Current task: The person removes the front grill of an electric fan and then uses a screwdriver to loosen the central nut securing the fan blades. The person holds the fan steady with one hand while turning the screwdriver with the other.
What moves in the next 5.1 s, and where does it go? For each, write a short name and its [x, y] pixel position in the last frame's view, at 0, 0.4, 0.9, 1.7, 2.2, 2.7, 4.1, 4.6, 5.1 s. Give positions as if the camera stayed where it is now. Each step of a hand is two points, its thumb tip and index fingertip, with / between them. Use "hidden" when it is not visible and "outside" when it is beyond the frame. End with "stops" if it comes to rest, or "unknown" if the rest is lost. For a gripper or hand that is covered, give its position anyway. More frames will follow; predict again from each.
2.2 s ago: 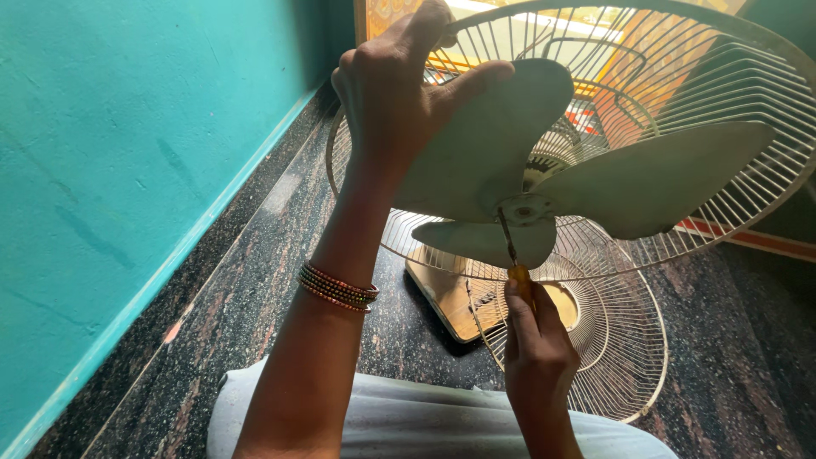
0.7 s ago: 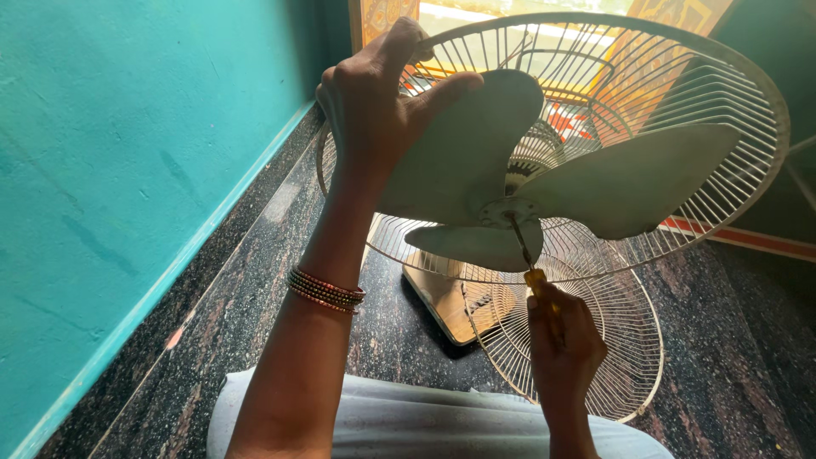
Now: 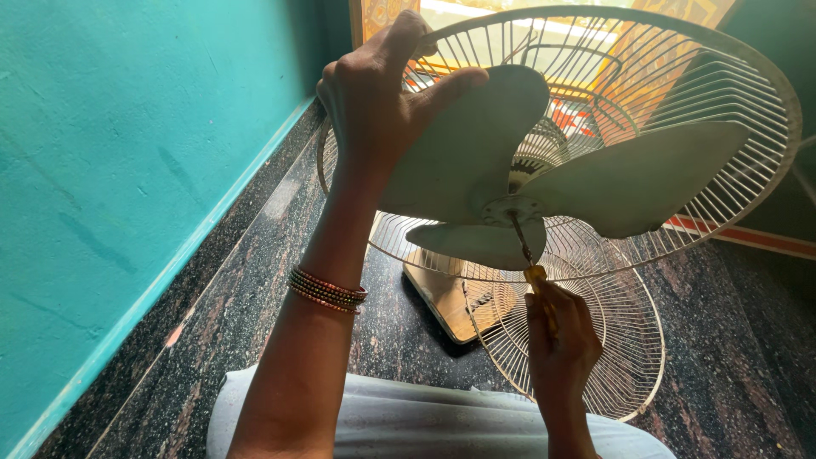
left hand: [484, 75]/[425, 22] [487, 76]/[427, 22] [491, 74]/[436, 35] [493, 70]/[441, 34] [492, 72]/[431, 34] [488, 74]/[430, 31] [488, 72]/[433, 23] [489, 71]/[434, 23] [481, 71]/[424, 13]
right hand: [530, 298]/[541, 283] [526, 299]/[532, 282] [530, 285]/[530, 274] [541, 281]/[532, 268] [531, 289]/[536, 267] [538, 302]/[549, 284] [541, 299]/[553, 282] [537, 297]/[546, 282] [549, 293]/[525, 283]

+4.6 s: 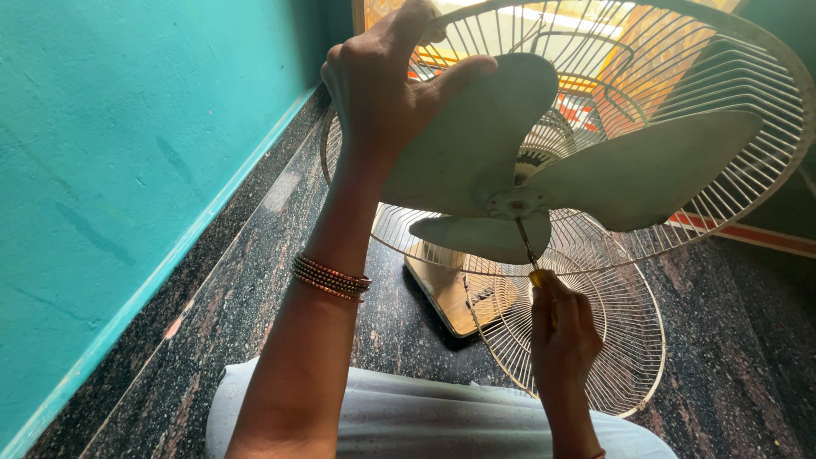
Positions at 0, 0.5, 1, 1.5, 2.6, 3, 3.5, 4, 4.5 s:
yellow-handled screwdriver: [538, 277] [528, 275] [555, 272] [554, 271] [552, 271] [551, 271] [555, 261] stops
left hand: [492, 60]/[437, 11] [484, 60]/outside [484, 61]/[426, 16] [483, 61]/outside [485, 62]/outside [485, 62]/outside [486, 60]/[426, 11] [485, 62]/[427, 21] [487, 63]/[430, 1]
right hand: [538, 291]/[547, 275] [551, 287]/[526, 276] [575, 294]/[559, 272] [572, 293]/[558, 275] [566, 294]/[556, 272] [569, 294]/[563, 269] [551, 291]/[566, 268] [549, 289]/[565, 271] [543, 283]/[552, 262]

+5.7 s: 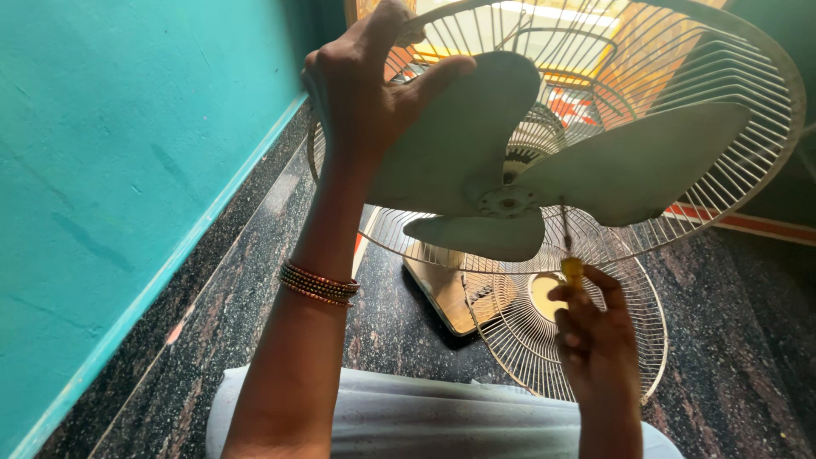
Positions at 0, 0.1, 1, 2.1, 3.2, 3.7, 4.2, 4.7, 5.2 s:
yellow-handled screwdriver: [571, 265] [589, 268] [577, 270] [557, 271] [553, 254] [549, 245] [536, 241] [518, 243] [605, 260]
left hand: [474, 61]/[412, 9] [476, 60]/[417, 18] [480, 61]/[420, 17] [478, 62]/[418, 7] [485, 57]/[428, 28] [487, 58]/[424, 30] [467, 98]/[454, 47] [478, 186]/[493, 129] [495, 171]/[478, 151]
right hand: [581, 294]/[585, 270] [602, 295]/[602, 271] [597, 294]/[591, 271] [567, 297]/[569, 274] [557, 284]/[568, 257] [553, 262]/[563, 238] [539, 261]/[546, 239] [523, 261]/[526, 234] [609, 272]/[625, 258]

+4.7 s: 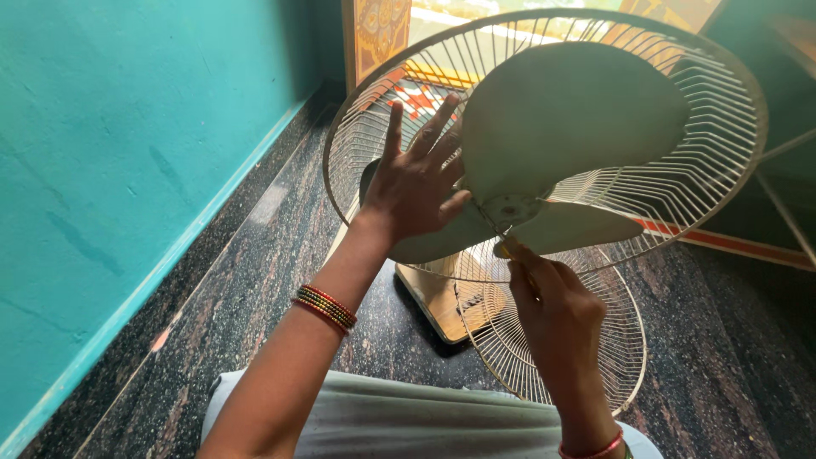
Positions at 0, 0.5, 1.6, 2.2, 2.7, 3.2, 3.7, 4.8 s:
yellow-handled screwdriver: [506, 247] [584, 263] [566, 148] [584, 161] [580, 166] [583, 153] [576, 158] [567, 167]
grey-green three-blade fan propeller: [509, 210] [498, 218] [494, 207] [493, 214] stops
left hand: [468, 196]/[482, 145] [484, 183]/[468, 164] [470, 204]/[447, 173] [470, 213]/[444, 166] [467, 216]/[445, 172] [466, 218]/[443, 180] [466, 220]/[445, 185] [464, 216]/[442, 175]
right hand: [511, 265]/[513, 240] [588, 274]/[601, 261] [569, 135]/[607, 115] [596, 144]/[622, 134] [584, 152]/[618, 138] [579, 136]/[613, 126] [576, 144]/[608, 135] [570, 153]/[600, 138]

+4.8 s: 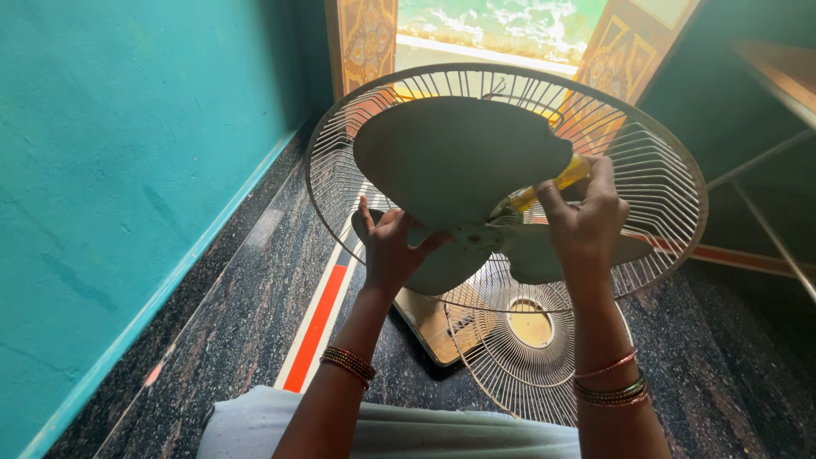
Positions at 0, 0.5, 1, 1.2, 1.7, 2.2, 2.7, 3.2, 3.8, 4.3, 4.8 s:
yellow-handled screwdriver: [541, 190] [546, 186] [538, 182] [539, 185] [546, 200] [562, 189] [551, 191] stops
right hand: [542, 177]/[569, 163] [549, 176]/[576, 168] [529, 169]/[556, 161] [529, 170]/[555, 164] [538, 184]/[561, 172] [576, 169]/[590, 166] [559, 164]/[574, 166] [565, 168]/[580, 167] [559, 171]/[573, 167] stops

